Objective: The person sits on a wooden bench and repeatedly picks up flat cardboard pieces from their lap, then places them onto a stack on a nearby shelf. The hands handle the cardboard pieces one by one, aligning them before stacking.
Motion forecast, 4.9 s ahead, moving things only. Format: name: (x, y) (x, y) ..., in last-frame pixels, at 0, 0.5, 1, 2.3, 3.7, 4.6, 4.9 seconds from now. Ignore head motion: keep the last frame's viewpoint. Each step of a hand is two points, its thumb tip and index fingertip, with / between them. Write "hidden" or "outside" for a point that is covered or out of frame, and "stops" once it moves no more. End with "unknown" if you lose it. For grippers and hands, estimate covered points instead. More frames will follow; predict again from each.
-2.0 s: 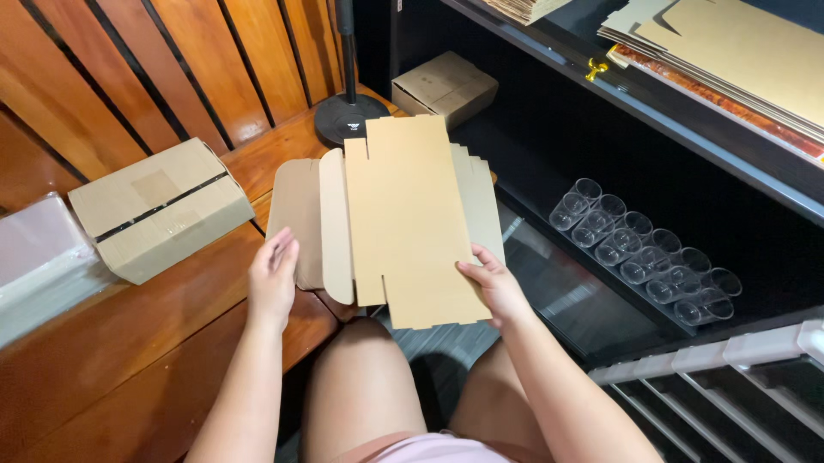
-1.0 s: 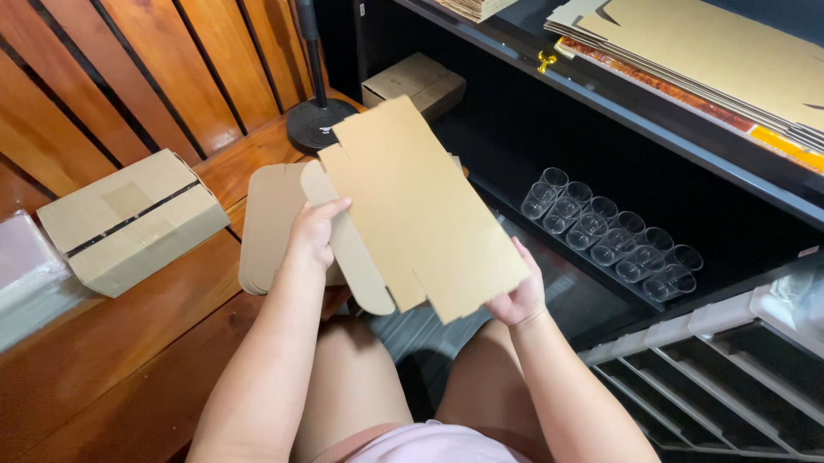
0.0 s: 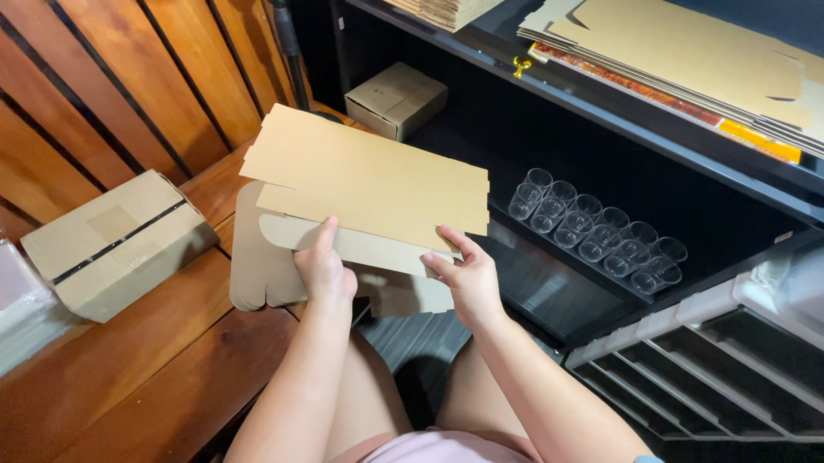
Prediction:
flat brown cardboard box blank: (367, 184) (420, 145) (648, 32) (679, 42) (677, 43) (686, 46) (655, 45)
left hand: (338, 213)/(320, 215) (308, 207)/(318, 207) (503, 78)/(479, 44) (573, 37)/(558, 19) (570, 48)/(570, 47) (568, 39)/(561, 22) (505, 138)/(508, 117)
right hand: (425, 260)/(442, 229) (500, 237)/(526, 185) (757, 144)/(788, 89) (770, 90)/outside (770, 114)/(816, 82) (816, 85)/outside (663, 119)/(668, 96)

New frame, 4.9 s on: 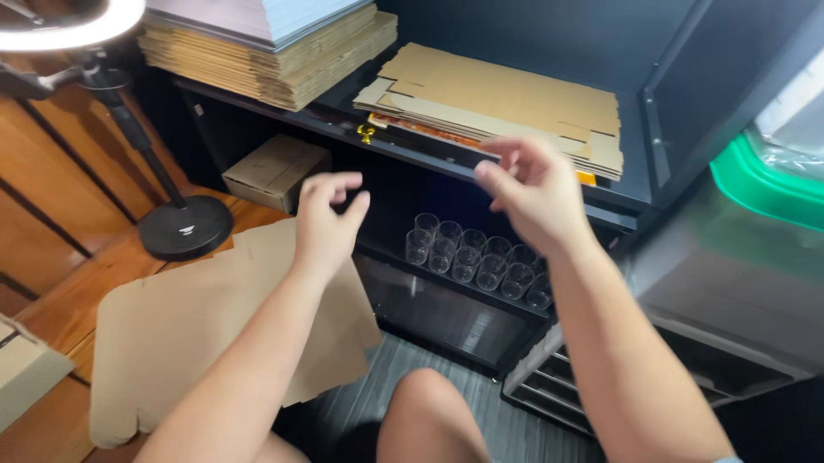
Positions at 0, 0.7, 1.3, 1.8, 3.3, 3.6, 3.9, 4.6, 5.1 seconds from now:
flat brown cardboard box blank: (232, 322) (232, 322) (150, 343) (141, 344) (165, 342) (160, 346) (158, 343) (124, 351) (199, 311)
left hand: (362, 198)/(360, 179) (126, 406)/(109, 401) (144, 410)/(121, 398) (141, 412)/(104, 406) (131, 425)/(96, 423) (120, 420)/(89, 418) (99, 412)/(81, 411) (173, 348)/(161, 344) (275, 357)/(269, 336)
right hand: (477, 167)/(478, 147) (377, 317)/(380, 317) (365, 332)/(376, 332) (366, 332)/(380, 328) (367, 339)/(379, 320) stops

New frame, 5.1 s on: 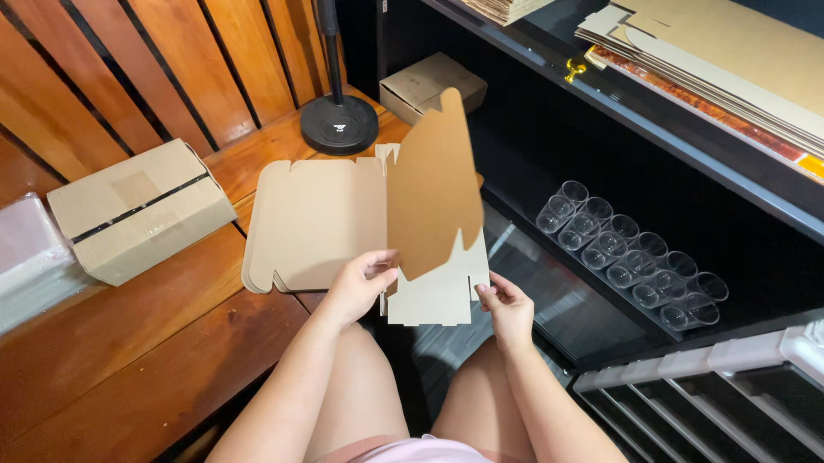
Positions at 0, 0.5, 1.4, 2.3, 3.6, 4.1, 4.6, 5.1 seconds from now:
flat brown cardboard box blank: (427, 212) (439, 230) (446, 229) (408, 191) (494, 178) (753, 51) (812, 31) (803, 39)
left hand: (398, 272)/(394, 252) (396, 265)/(388, 252) (424, 248)/(415, 233) (426, 237)/(403, 227) (340, 204)/(338, 228) (561, 43)/(552, 58) (626, 3)/(619, 7) (640, 11)/(610, 11)
right hand: (478, 286)/(490, 273) (482, 286)/(487, 286) (497, 277)/(505, 268) (463, 276)/(481, 260) (627, 289)/(673, 232) outside outside outside

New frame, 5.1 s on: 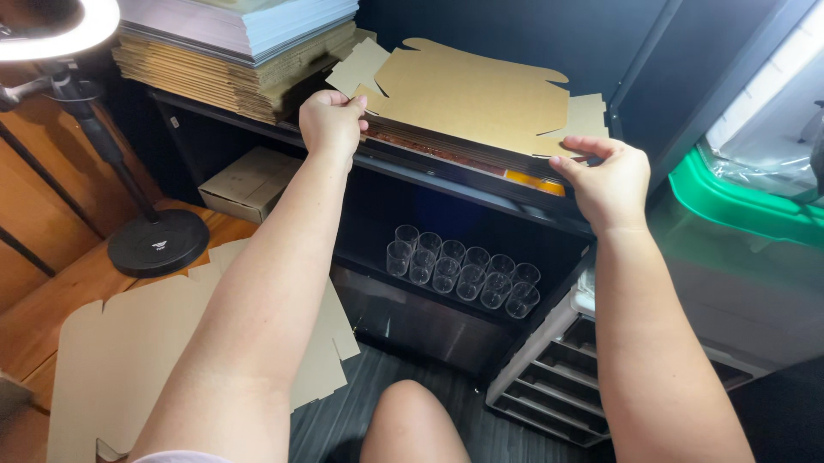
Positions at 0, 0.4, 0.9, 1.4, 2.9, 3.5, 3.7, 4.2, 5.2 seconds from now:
flat brown cardboard box blank: (470, 100) (468, 112) (465, 114) (468, 111) (429, 120) stops
flat brown cardboard box blank: (174, 347) (174, 347) (174, 347) (174, 347) (174, 347) (174, 347) (174, 347) (173, 349) (194, 344)
left hand: (364, 99)/(348, 101) (367, 109)/(354, 110) (370, 112)/(357, 117) (361, 109)/(309, 110) (95, 432)/(72, 426) (103, 430)/(78, 420) stops
right hand: (554, 162)/(570, 140) (551, 165)/(567, 146) (555, 169)/(567, 152) (561, 180)/(567, 156) (345, 344)/(354, 339) (343, 350)/(353, 343) (344, 350)/(352, 343) (346, 349)/(356, 339) (367, 337)/(373, 332)

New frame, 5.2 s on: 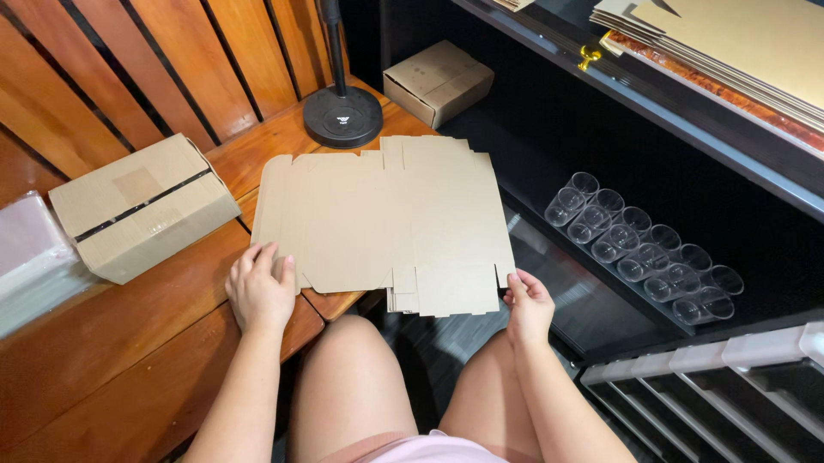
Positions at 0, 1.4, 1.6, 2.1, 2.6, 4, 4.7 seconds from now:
flat brown cardboard box blank: (397, 225) (400, 224) (400, 223) (400, 223) (403, 221) (351, 229) (372, 224)
right hand: (511, 273)/(516, 270) (506, 275)/(514, 270) (505, 274)/(512, 270) (505, 275)/(512, 269) (529, 253)/(532, 249) (401, 255)/(407, 250) (431, 262)/(436, 243)

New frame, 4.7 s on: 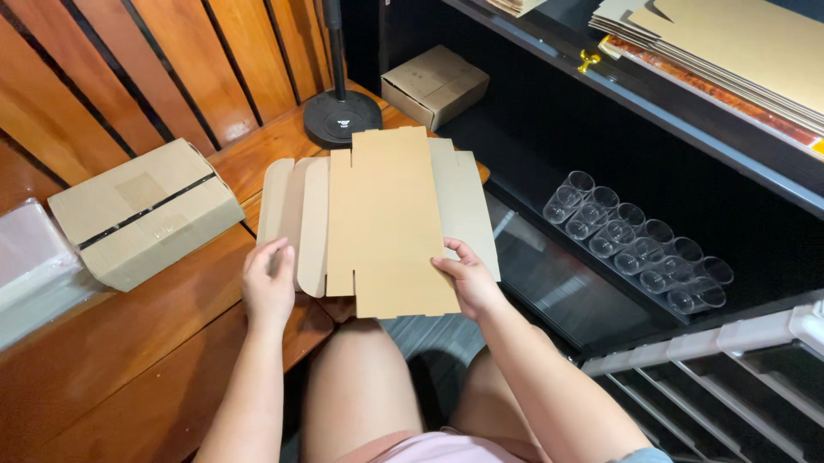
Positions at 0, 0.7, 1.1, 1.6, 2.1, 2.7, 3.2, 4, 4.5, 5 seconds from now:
flat brown cardboard box blank: (386, 223) (416, 229) (410, 187) (405, 178) (425, 171) (571, 99) (823, 19) outside (819, 33) (800, 40)
left hand: (290, 249)/(285, 240) (373, 215)/(358, 204) (365, 192)/(344, 194) (386, 201)/(366, 212) (358, 186)/(329, 181) (431, 164)/(420, 129) (650, 40)/outside (678, 14)/outside (654, 11)/outside (644, 26)/(653, 21)
right hand: (435, 261)/(439, 242) (499, 245)/(485, 233) (541, 237)/(492, 238) (474, 254)/(504, 245) (484, 251)/(506, 216) (673, 208)/(720, 151) outside outside outside outside

